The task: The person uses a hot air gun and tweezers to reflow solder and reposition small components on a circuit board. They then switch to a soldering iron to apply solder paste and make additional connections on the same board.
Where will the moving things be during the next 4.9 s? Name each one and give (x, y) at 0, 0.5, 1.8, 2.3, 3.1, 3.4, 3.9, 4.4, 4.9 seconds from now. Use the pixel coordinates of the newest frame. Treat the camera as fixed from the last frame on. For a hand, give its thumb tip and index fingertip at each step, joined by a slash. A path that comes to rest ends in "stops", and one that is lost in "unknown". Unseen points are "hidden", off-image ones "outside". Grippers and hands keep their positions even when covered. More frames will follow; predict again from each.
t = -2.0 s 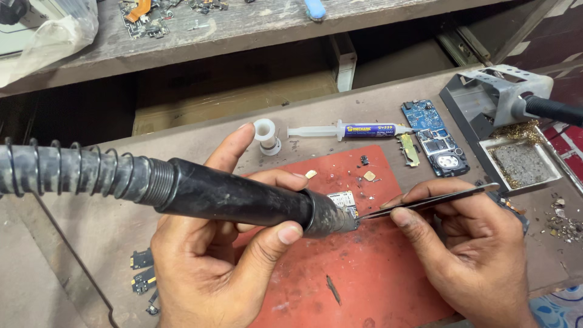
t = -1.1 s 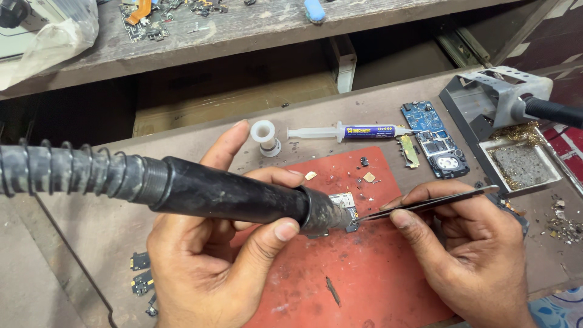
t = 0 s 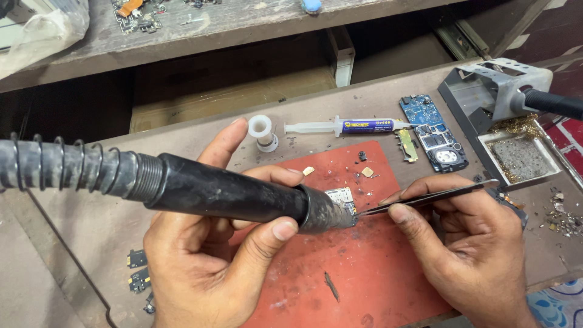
black hot air gun: (226, 194) (221, 190) (166, 189) (121, 194) (137, 191) (140, 192) (139, 191) (159, 193) (181, 192)
metal tweezers: (428, 198) (429, 196) (444, 194) (455, 184) (445, 188) (444, 197) (477, 195) (449, 192) (450, 191)
left hand: (290, 217)/(249, 145) (287, 215)/(235, 135) (255, 191)/(174, 113) (226, 184)/(127, 119) (233, 186)/(141, 115) (235, 188)/(143, 119) (236, 186)/(143, 114) (253, 195)/(172, 115) (258, 200)/(202, 133)
right hand: (400, 212)/(405, 191) (401, 211)/(407, 190) (417, 203)/(427, 183) (428, 196)/(434, 178) (420, 200)/(430, 181) (424, 210)/(434, 188) (440, 202)/(445, 184) (420, 201)/(424, 188) (423, 200)/(426, 185)

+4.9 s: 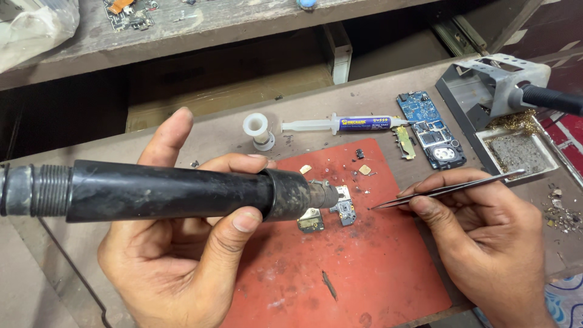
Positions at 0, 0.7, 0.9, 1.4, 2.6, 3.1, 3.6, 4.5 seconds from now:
black hot air gun: (169, 192) (169, 192) (167, 191) (172, 193) (199, 194) (209, 194) stops
metal tweezers: (447, 190) (442, 187) (443, 187) (442, 186) (427, 191) (433, 188) stops
left hand: (249, 200)/(192, 132) (247, 198)/(190, 135) (250, 197)/(180, 125) (255, 203)/(182, 125) (271, 213)/(218, 136) (275, 218)/(222, 136) stops
right hand: (420, 198)/(423, 183) (420, 199)/(418, 183) (421, 200)/(419, 183) (421, 200)/(420, 183) (401, 204)/(403, 188) (410, 200)/(414, 181) (407, 200)/(413, 183) (407, 204)/(410, 185)

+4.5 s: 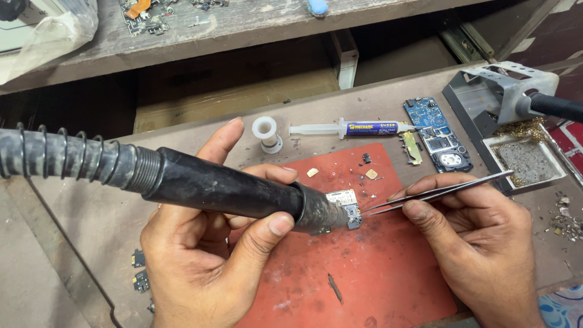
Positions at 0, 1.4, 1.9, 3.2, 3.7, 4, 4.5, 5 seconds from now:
black hot air gun: (223, 191) (203, 189) (203, 188) (203, 190) (203, 189) (212, 192) (221, 194) (219, 193)
left hand: (289, 214)/(235, 133) (277, 205)/(219, 128) (274, 208)/(215, 132) (275, 207)/(221, 134) (273, 209)/(218, 135) (280, 217)/(226, 138) (285, 213)/(237, 135) (284, 215)/(232, 137)
right hand: (412, 206)/(415, 188) (406, 209)/(407, 192) (404, 209)/(405, 192) (405, 212)/(403, 195) (402, 212)/(404, 193) (403, 210)/(403, 193) (401, 213)/(402, 192) (406, 209)/(409, 190)

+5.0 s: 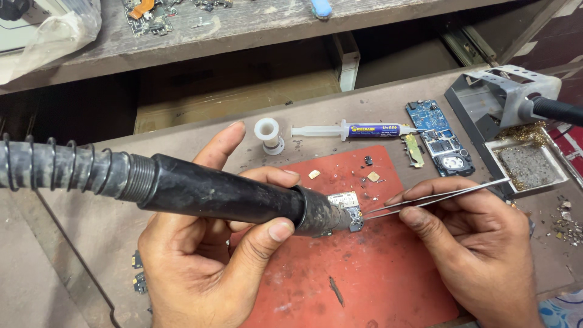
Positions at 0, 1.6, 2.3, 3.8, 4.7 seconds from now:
metal tweezers: (435, 199) (432, 200) (431, 200) (447, 203) (446, 228)
right hand: (409, 212)/(412, 194) (406, 212)/(407, 197) (406, 212)/(406, 197) (415, 214)/(420, 196) (416, 230)/(425, 225)

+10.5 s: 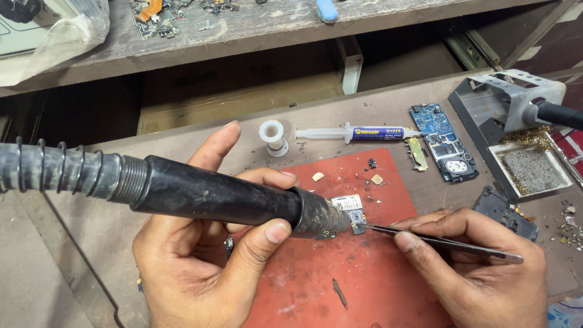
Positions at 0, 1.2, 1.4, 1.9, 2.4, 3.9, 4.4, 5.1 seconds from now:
black hot air gun: (218, 196) (225, 198) (207, 198) (149, 211) (137, 204) (160, 197) stops
metal tweezers: (442, 242) (447, 237) (456, 237) (497, 212) (499, 176) (454, 185) (462, 185) (442, 165)
left hand: (285, 217)/(235, 139) (289, 222)/(247, 145) (278, 219)/(245, 167) (248, 206)/(175, 130) (233, 195)/(160, 132) (252, 189)/(191, 126) stops
right hand: (409, 240)/(414, 234) (416, 235)/(424, 229) (420, 233)/(430, 231) (465, 206)/(475, 199) (470, 178)/(473, 166) (429, 193)/(433, 183) (434, 191)/(438, 182) (414, 175)/(420, 162)

